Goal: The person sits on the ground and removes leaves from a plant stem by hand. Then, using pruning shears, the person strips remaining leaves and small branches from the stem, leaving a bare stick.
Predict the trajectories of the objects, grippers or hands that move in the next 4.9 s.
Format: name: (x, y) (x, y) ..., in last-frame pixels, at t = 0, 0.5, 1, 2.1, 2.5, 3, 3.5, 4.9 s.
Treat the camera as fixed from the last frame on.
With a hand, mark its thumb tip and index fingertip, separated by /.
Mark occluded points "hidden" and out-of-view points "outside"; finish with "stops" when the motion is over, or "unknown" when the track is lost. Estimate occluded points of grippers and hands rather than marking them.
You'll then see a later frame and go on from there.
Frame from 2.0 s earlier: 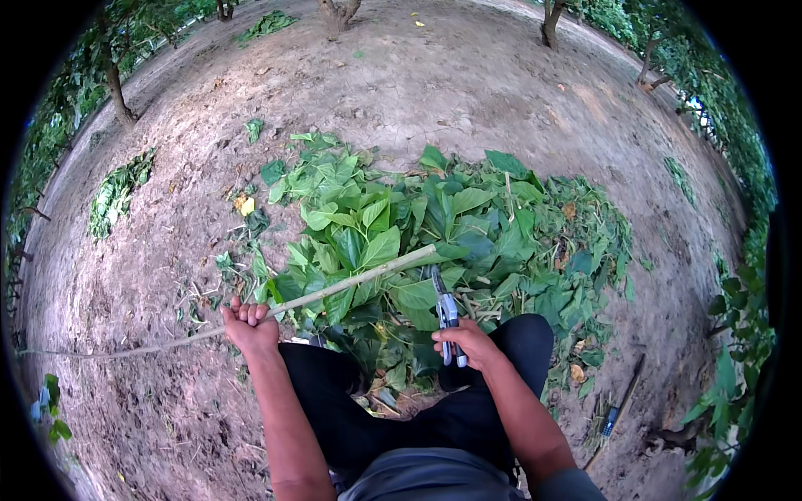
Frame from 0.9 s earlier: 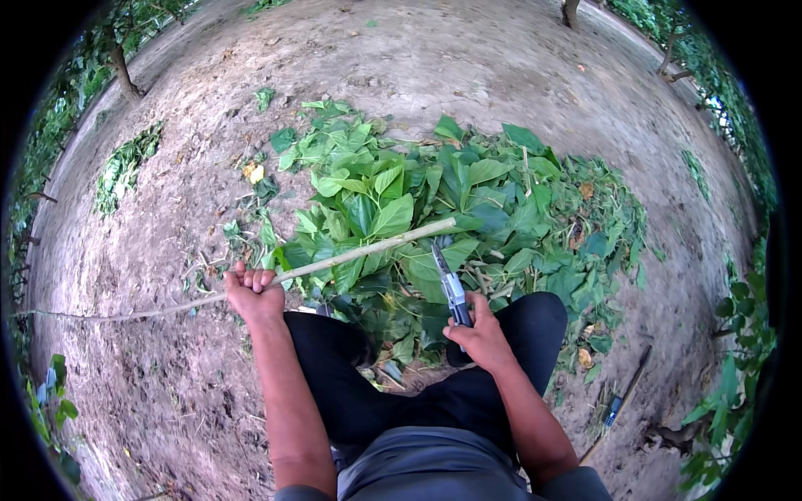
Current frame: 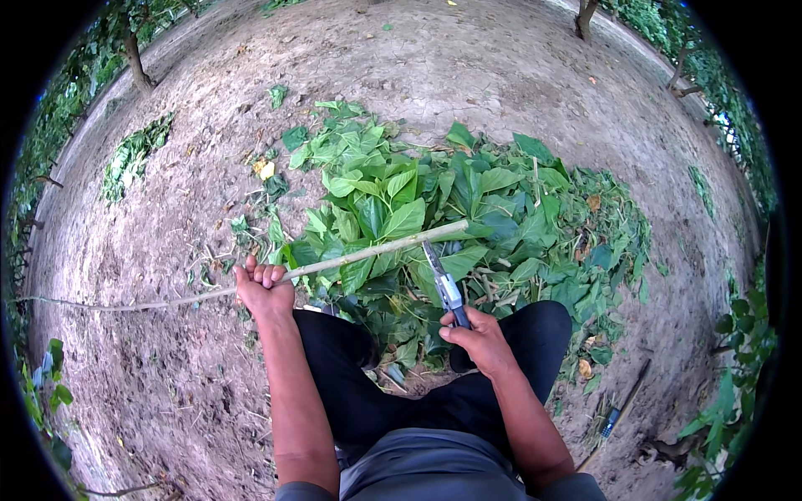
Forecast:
long bare plant stem: (257, 283) (257, 284) (256, 282) (260, 279) (241, 283) (239, 281) (234, 268) (259, 281)
grey and black pruning shears: (449, 292) (446, 291) (442, 287) (440, 272) (439, 273) (442, 285) (460, 283) (438, 297)
left hand: (234, 271)/(249, 258) (235, 270)/(250, 260) (234, 269)/(249, 260) (235, 259)/(255, 254) (242, 256)/(261, 254) (247, 255)/(267, 252) (235, 254)/(255, 250) (238, 265)/(255, 255)
right hand: (444, 331)/(446, 327) (441, 329)/(443, 323) (438, 322)/(437, 316) (433, 301)/(430, 299) (432, 299)/(436, 295) (433, 315)/(434, 312) (449, 312)/(454, 308) (434, 334)/(432, 298)

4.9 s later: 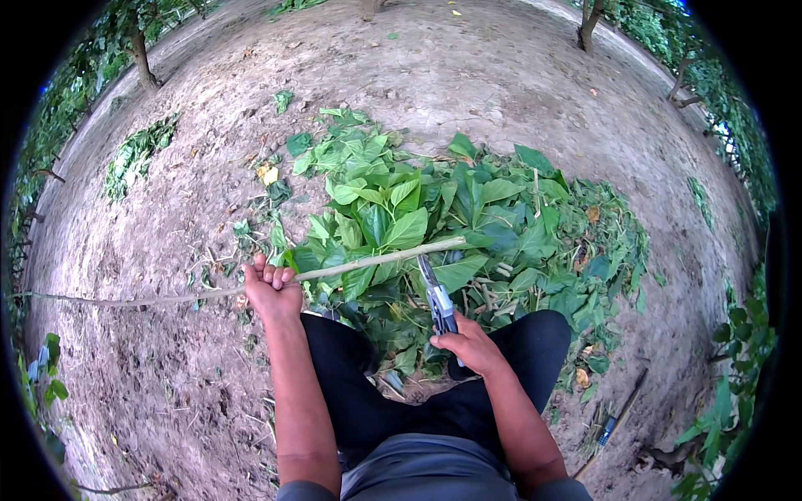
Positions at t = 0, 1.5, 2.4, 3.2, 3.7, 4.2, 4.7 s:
long bare plant stem: (263, 284) (279, 279) (263, 283) (266, 280) stops
grey and black pruning shears: (440, 304) (465, 291) (469, 299) (437, 294) stops
left hand: (243, 267)/(260, 259) (249, 258)/(264, 249) (245, 263)/(262, 254) (249, 256)/(268, 249) (252, 251)/(273, 245) (257, 249)/(280, 245) (261, 247)/(284, 243)
right hand: (435, 340)/(434, 305) (454, 320)/(459, 315) (460, 333)/(455, 325) (430, 329)/(433, 322) (430, 327)/(428, 310) (430, 325)/(430, 317) (432, 322)/(432, 317)

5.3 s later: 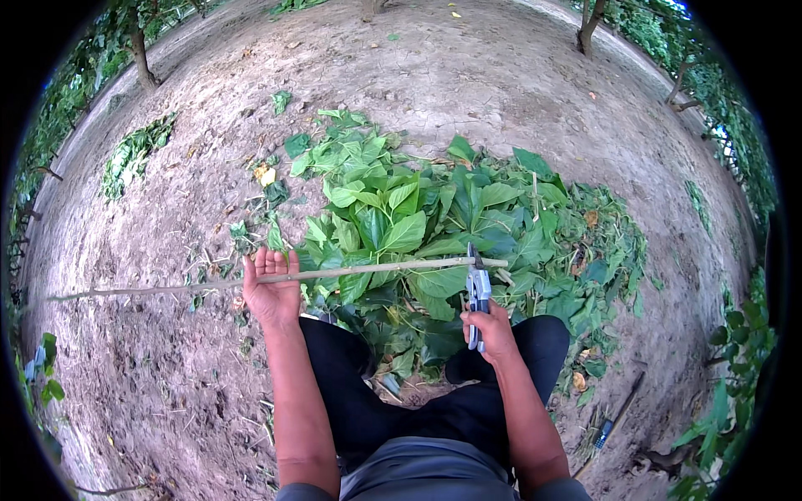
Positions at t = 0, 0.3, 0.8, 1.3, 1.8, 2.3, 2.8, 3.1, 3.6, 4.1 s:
long bare plant stem: (278, 278) (282, 279) (261, 284) (267, 282) (265, 279) (247, 270) (257, 283) (278, 282) (258, 287) hidden
grey and black pruning shears: (479, 288) (492, 281) (459, 304) (447, 297) (443, 298) (450, 303) (471, 295) (476, 294) (469, 300) (435, 310)
left hand: (243, 259)/(261, 251) (248, 256)/(265, 249) (240, 266)/(257, 253) (245, 258)/(264, 251) (250, 256)/(271, 250) (263, 249)/(287, 243) (242, 259)/(264, 249) (246, 261)/(267, 251) (241, 270)/(259, 255) unknown
right hand: (465, 315)/(470, 311) (478, 309)/(484, 308) (452, 338)/(449, 323) (438, 330)/(439, 316) (432, 328)/(431, 320) (441, 326)/(438, 327) (460, 322)/(463, 318) (465, 322)/(468, 317) (457, 331)/(461, 327) (426, 344)/(427, 332)

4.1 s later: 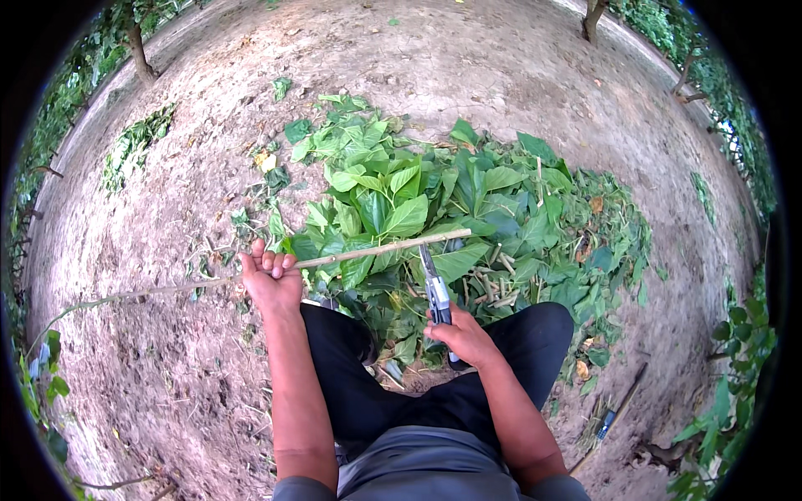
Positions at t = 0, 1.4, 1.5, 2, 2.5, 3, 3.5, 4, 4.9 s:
grey and black pruning shears: (437, 296) (436, 280) (435, 280) (435, 287) (446, 286) (464, 281) (435, 296) (426, 287) (440, 287)
right hand: (429, 331)/(430, 317) (425, 306)/(427, 304) (425, 306)/(428, 304) (422, 310)/(427, 307) (432, 310)/(436, 312) (454, 308)/(460, 308) (427, 330)/(432, 317) (418, 320)/(423, 306) (428, 312)/(432, 310)

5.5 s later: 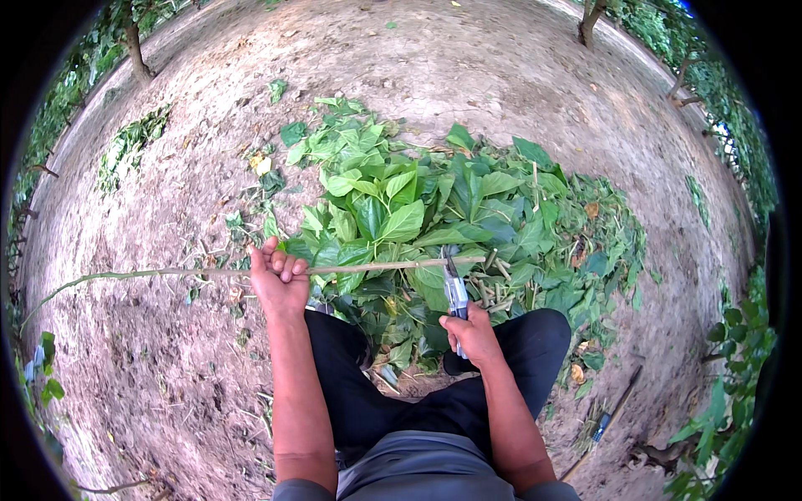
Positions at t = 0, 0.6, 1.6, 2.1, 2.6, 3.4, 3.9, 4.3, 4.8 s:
long bare plant stem: (259, 272) (244, 279) (243, 274) (244, 274) (242, 268) (270, 260) (256, 266) stops
grey and black pruning shears: (456, 294) (429, 308) (415, 297) (420, 297) (422, 289) (469, 289) (470, 292) (444, 296) (441, 291)
left hand: (250, 248)/(272, 240) (247, 254)/(266, 242) (253, 249)/(274, 239) (255, 249)/(274, 240) (261, 243)/(282, 236) (280, 237)/(308, 235) (269, 240)/(296, 235) stops
right hand: (444, 321)/(450, 319) (421, 342)/(422, 333) (407, 330)/(408, 311) (410, 330)/(418, 298) (412, 318)/(414, 310) (455, 313)/(462, 311) (456, 318)/(458, 314) (434, 331)/(435, 316) (431, 326)/(432, 309)

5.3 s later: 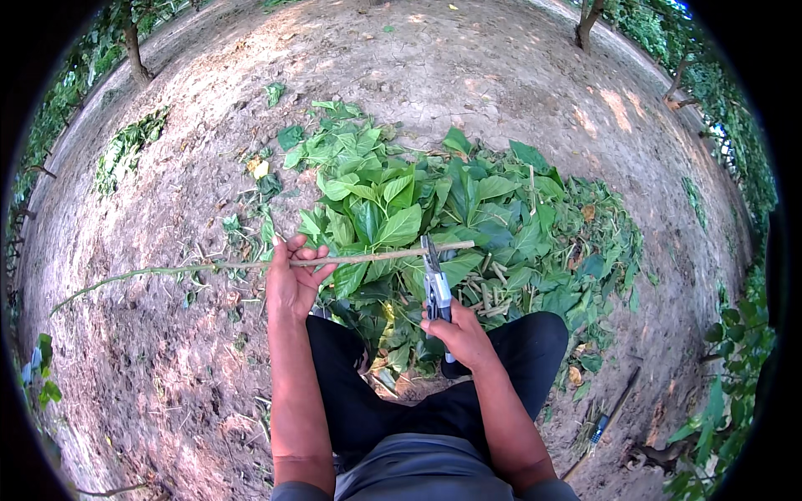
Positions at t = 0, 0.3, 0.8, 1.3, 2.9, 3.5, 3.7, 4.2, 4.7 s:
long bare plant stem: (261, 264) (261, 265) (256, 258) (258, 251) (255, 252) (255, 249) (256, 248) (250, 246) (270, 245)
grey and black pruning shears: (437, 289) (438, 288) (447, 294) (455, 296) (424, 297) (425, 289) (426, 290) (429, 289) (452, 290)
left hand: (275, 239)/(304, 240) (276, 239)/(307, 239) (282, 240)/(303, 237) (289, 240)/(308, 238) (289, 240)/(302, 246) (295, 238)/(309, 246) (299, 239)/(312, 244) (304, 241)/(320, 245) (290, 240)/(305, 236)
right hand: (426, 325)/(426, 309) (428, 322)/(428, 307) (433, 320)/(437, 314) (442, 320)/(446, 316) (414, 331)/(417, 322) (414, 321)/(415, 315) (415, 321)/(418, 317) (418, 319)/(414, 313) (439, 316)/(442, 308)

